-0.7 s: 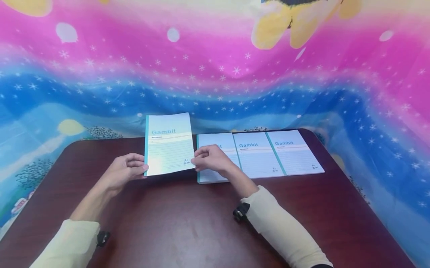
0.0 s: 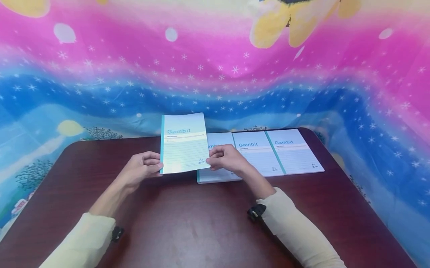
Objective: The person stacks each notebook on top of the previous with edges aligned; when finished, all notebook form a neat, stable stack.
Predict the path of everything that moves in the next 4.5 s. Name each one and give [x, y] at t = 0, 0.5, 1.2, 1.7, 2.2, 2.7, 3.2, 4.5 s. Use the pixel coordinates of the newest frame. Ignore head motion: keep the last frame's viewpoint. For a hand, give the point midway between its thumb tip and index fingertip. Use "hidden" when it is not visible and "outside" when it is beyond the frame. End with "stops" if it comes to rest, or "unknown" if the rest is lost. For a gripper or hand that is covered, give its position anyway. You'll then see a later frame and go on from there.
Gambit notebook with teal spine: [185, 142] [199, 143] [211, 146] [218, 151] [218, 151] stops
left hand: [164, 162] [178, 162] [191, 165] [198, 168] [199, 168] [199, 170] [199, 170] [228, 165]
right hand: [209, 160] [222, 162] [234, 165] [240, 168] [241, 169] [241, 171] [242, 172] [263, 165]

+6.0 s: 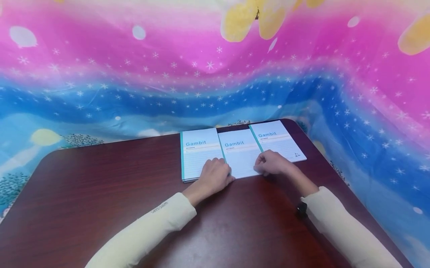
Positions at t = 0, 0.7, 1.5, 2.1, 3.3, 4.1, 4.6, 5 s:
Gambit notebook with teal spine: [242, 152] [244, 156] [245, 157] [246, 157] [245, 148] [229, 145] [218, 144] [207, 145]
left hand: [233, 178] [235, 183] [232, 177] [233, 177] [232, 167] [213, 164] [201, 164] [191, 164]
right hand: [258, 169] [266, 169] [271, 170] [272, 170] [268, 168] [254, 158] [243, 156] [232, 156]

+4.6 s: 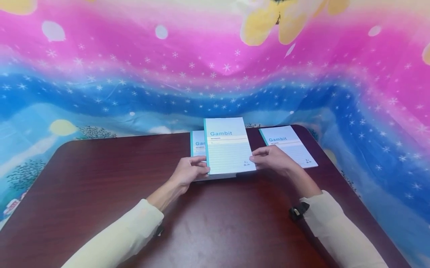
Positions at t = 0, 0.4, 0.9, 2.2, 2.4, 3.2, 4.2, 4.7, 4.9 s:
Gambit notebook with teal spine: [228, 145] [218, 146] [212, 147] [212, 151] stops
left hand: [211, 164] [200, 164] [194, 166] [192, 168] [193, 168] [220, 165] [266, 167] [272, 169] [274, 168]
right hand: [252, 159] [241, 158] [235, 161] [234, 163] [234, 163] [250, 157] [287, 155] [298, 154] [302, 154]

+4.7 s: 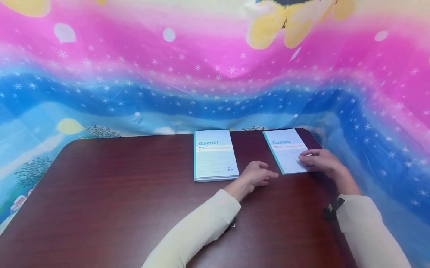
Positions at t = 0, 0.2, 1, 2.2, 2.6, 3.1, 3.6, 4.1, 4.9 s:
Gambit notebook with teal spine: [290, 150] [290, 150] [291, 150] [289, 154] [290, 153] [288, 149] [285, 146] [274, 143] [256, 140]
left hand: [275, 172] [277, 171] [281, 169] [280, 169] [278, 169] [276, 164] [272, 161] [260, 159] [240, 157]
right hand: [302, 158] [306, 158] [315, 159] [316, 165] [316, 164] [315, 161] [311, 160] [301, 157] [282, 155]

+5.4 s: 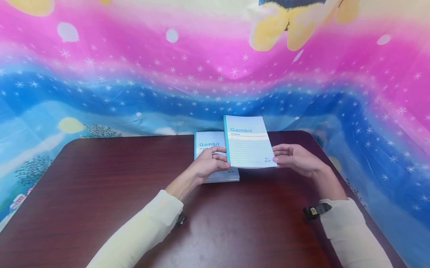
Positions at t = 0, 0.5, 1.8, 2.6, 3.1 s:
Gambit notebook with teal spine: [249, 141] [239, 140] [217, 150] [215, 153] hidden
left hand: [231, 159] [221, 159] [198, 167] [196, 171] unknown
right hand: [274, 156] [263, 155] [239, 163] [237, 166] unknown

